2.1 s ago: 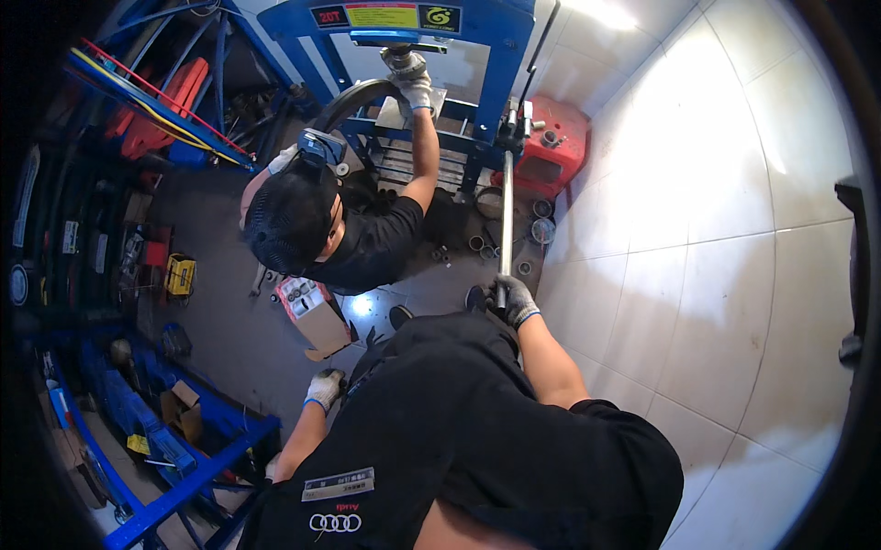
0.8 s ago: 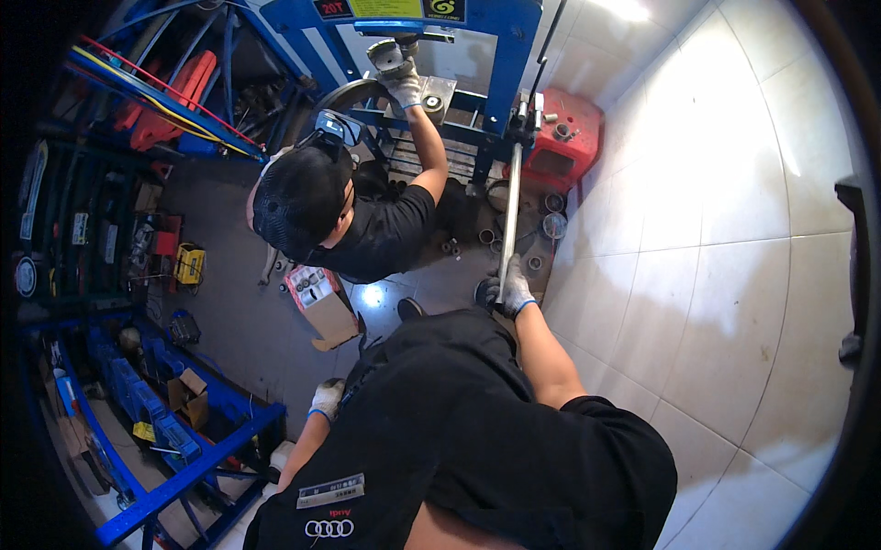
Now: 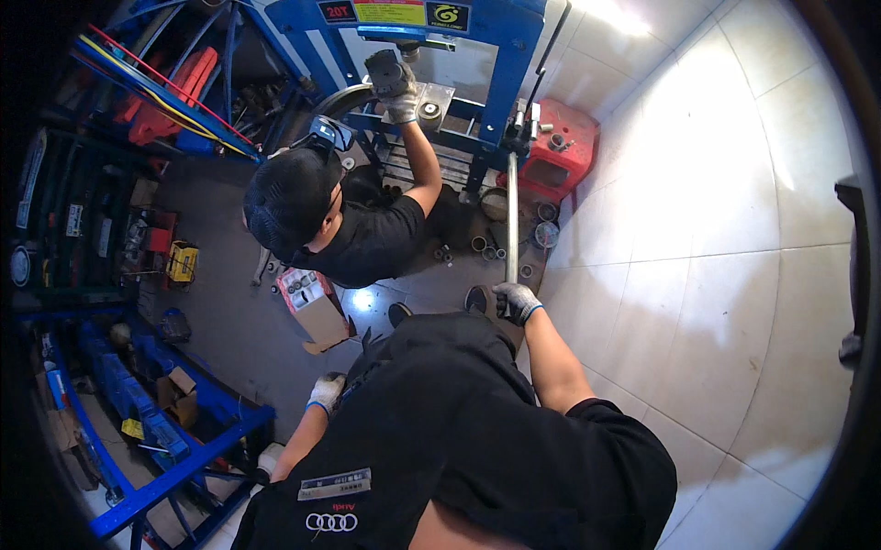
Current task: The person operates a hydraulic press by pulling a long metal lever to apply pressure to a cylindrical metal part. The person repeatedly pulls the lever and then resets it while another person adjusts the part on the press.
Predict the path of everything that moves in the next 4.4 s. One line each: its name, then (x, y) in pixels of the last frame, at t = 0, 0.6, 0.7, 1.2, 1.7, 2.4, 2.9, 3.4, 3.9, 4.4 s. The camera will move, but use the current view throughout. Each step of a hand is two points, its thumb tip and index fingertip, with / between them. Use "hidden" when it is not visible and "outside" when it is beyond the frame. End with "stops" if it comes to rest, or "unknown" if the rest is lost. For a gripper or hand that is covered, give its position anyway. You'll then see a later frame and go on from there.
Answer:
long metal lever pipe: (512, 231) (519, 317) (525, 328) (534, 309) (543, 287) (731, 249) (736, 279) (752, 312) (749, 343) (745, 345)
left hand: (343, 378)/(343, 376) (356, 359)/(355, 359) (357, 359)/(356, 359) (359, 340)/(357, 342) (358, 330)/(357, 337) (359, 343)/(360, 346) (363, 347)/(363, 351) stops
right hand: (494, 286)/(493, 289) (527, 346)/(529, 353) (527, 362)/(529, 371) (529, 379)/(529, 387) (543, 310)/(542, 314) (610, 248)/(614, 241) (640, 257)/(641, 250) (657, 255)/(655, 252) (661, 250)/(660, 246) (650, 245)/(649, 243)

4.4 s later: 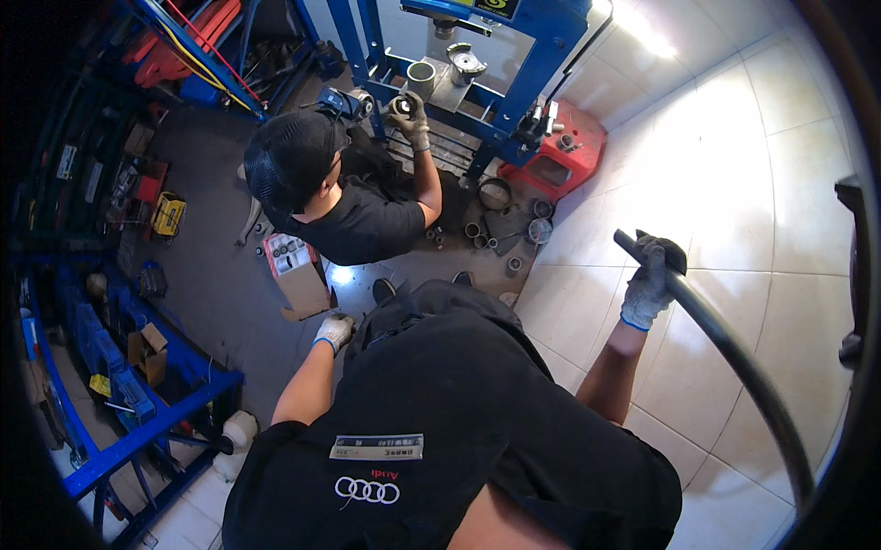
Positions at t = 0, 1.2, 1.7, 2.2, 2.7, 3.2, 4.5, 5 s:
long metal lever pipe: (734, 351) (581, 170) (526, 276) (519, 357) (535, 330) (522, 331) (517, 336) (534, 341)
left hand: (353, 317)/(348, 321) (342, 326)/(340, 328) (330, 347)/(322, 347) (343, 341)/(334, 342) (351, 326)/(346, 329) (341, 342)/(334, 343) (342, 333)/(340, 335) (340, 339)/(334, 341)
right hand: (656, 247)/(655, 245) (550, 227)/(553, 229) (511, 311)/(512, 318) (505, 369)/(510, 373) (521, 347)/(522, 353) (514, 350)/(520, 355) (512, 361)/(518, 363) (525, 360)/(532, 364)

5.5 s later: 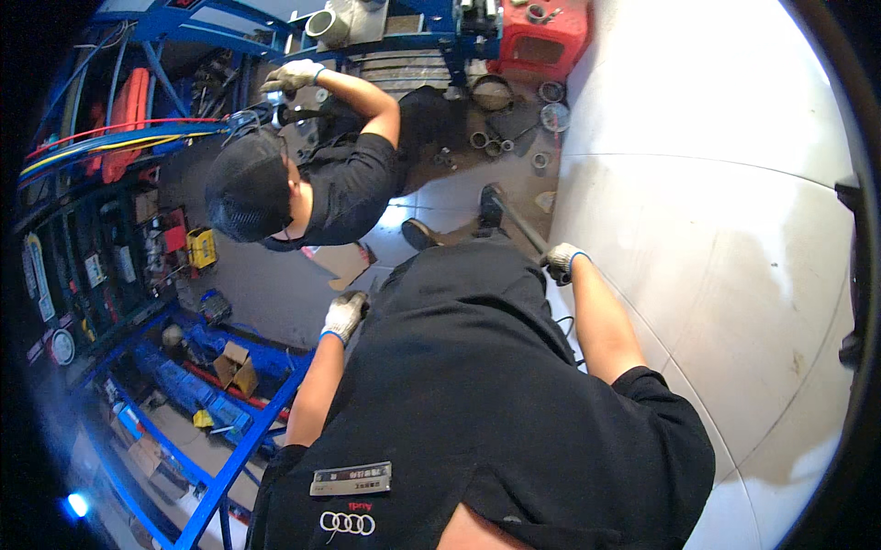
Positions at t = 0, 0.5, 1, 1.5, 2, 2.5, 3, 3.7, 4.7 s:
long metal lever pipe: (530, 234) (577, 252) (556, 142) outside outside (574, 165) (571, 214) (563, 269) (446, 183)
left hand: (361, 297)/(362, 298) (362, 291)/(365, 291) (365, 272)/(365, 271) (365, 278)/(365, 278) (369, 281)/(367, 279) (367, 294)/(373, 298) (368, 267)/(368, 265) (368, 286)/(366, 281) (471, 190)/(466, 162)
right hand: (540, 271)/(544, 271) (576, 276)/(586, 280) (551, 160)/(552, 165) (477, 141)/(487, 126) (468, 152)/(478, 140) (555, 216)/(557, 219) (556, 298)/(555, 306) (561, 290)/(569, 294) (484, 142)/(471, 137)

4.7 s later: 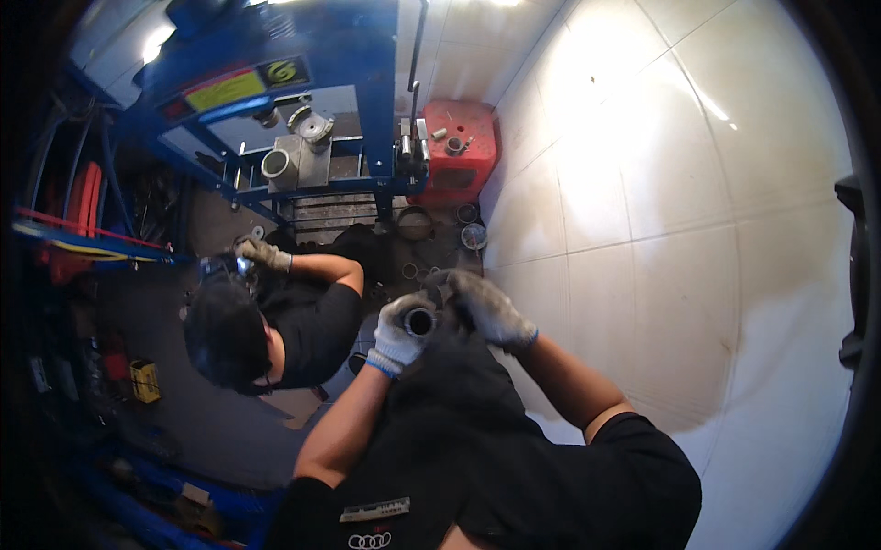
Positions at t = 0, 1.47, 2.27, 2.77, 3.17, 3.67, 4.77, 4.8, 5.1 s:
long metal lever pipe: (418, 323) (425, 368) (365, 469) (369, 461) (367, 457) (368, 458) (387, 410) (392, 408) (417, 391)
short silver metal sleeve: (439, 133) (440, 213) (389, 390) (401, 364) (402, 355) (397, 361) (475, 198) (474, 189) (454, 157)
left hand: (435, 324)/(427, 302) (418, 363)/(419, 356) (381, 456)/(369, 449) (388, 450)/(376, 445) (386, 445)/(376, 442) (386, 447)/(374, 443) (407, 410)/(394, 414) (413, 409)/(400, 412) (425, 388)/(412, 386)
right hand: (451, 288)/(436, 283) (447, 205)/(438, 187) (384, 424)/(364, 397) (396, 411)/(378, 383) (398, 412)/(377, 379) (392, 426)/(368, 398) (476, 197)/(481, 195) (477, 185)/(480, 184) (456, 149)/(459, 147)

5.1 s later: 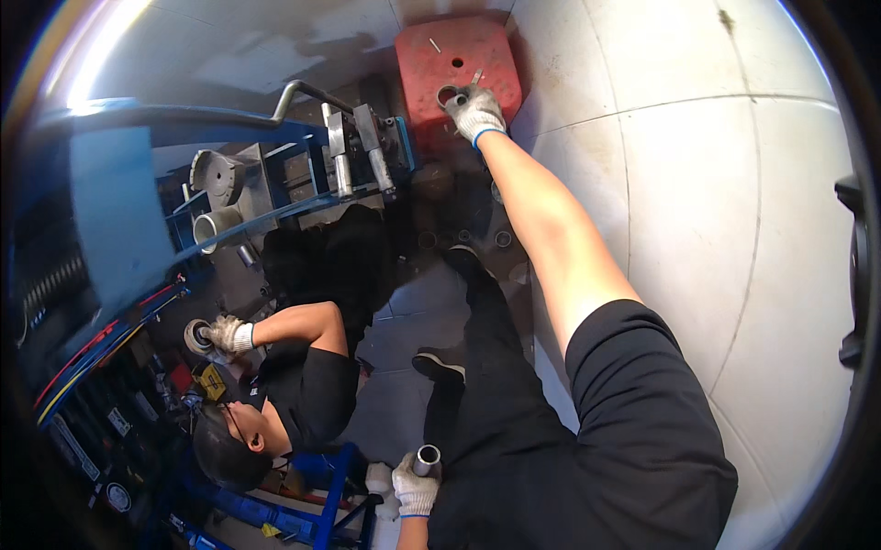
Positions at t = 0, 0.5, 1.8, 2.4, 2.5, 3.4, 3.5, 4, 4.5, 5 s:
long metal lever pipe: (425, 465) (423, 473) outside outside outside outside outside outside outside outside
short silver metal sleeve: (458, 103) (439, 74) (434, 127) stops
left hand: (434, 461)/(421, 459) (436, 467)/(424, 465) outside outside outside outside outside outside (417, 531)/(384, 518) (405, 522)/(376, 502)
right hand: (455, 101)/(461, 95) (435, 86)/(446, 62) (372, 538)/(335, 517) outside outside outside outside outside outside outside

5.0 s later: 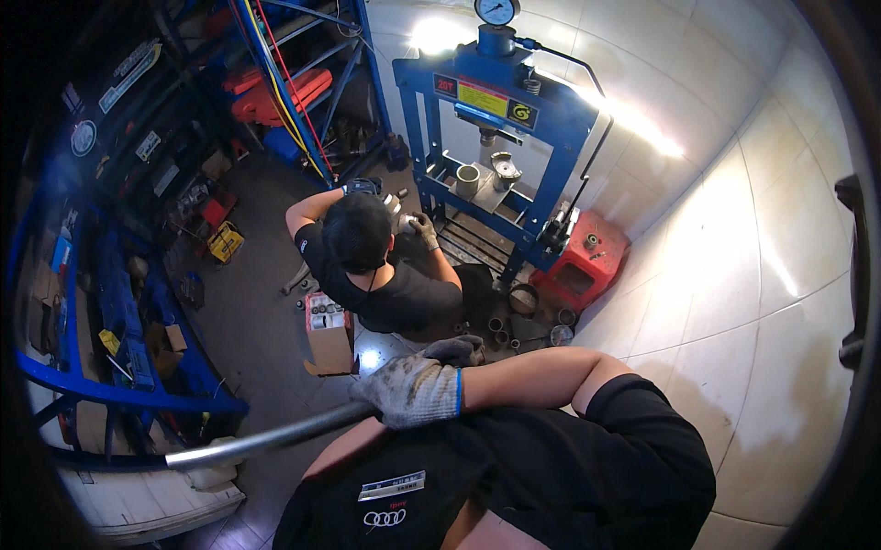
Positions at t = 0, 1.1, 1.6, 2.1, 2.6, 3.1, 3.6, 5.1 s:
long metal lever pipe: (317, 425) (518, 276) (356, 304) (353, 356) (383, 381) (396, 377) (398, 377) (400, 385)
left hand: (449, 359)/(435, 334) (406, 337)/(398, 312) (316, 284)/(332, 278) (231, 357)/(247, 333) (227, 376)/(255, 384) (235, 373)/(262, 389) (238, 372)/(267, 386) (241, 384)/(269, 403)
right hand: (377, 416)/(372, 404) (465, 281)/(453, 294) (452, 334)/(447, 309) (473, 363)/(469, 347) (506, 368)/(496, 360) (510, 369)/(496, 359) (512, 373)/(498, 362) (520, 372)/(508, 365)

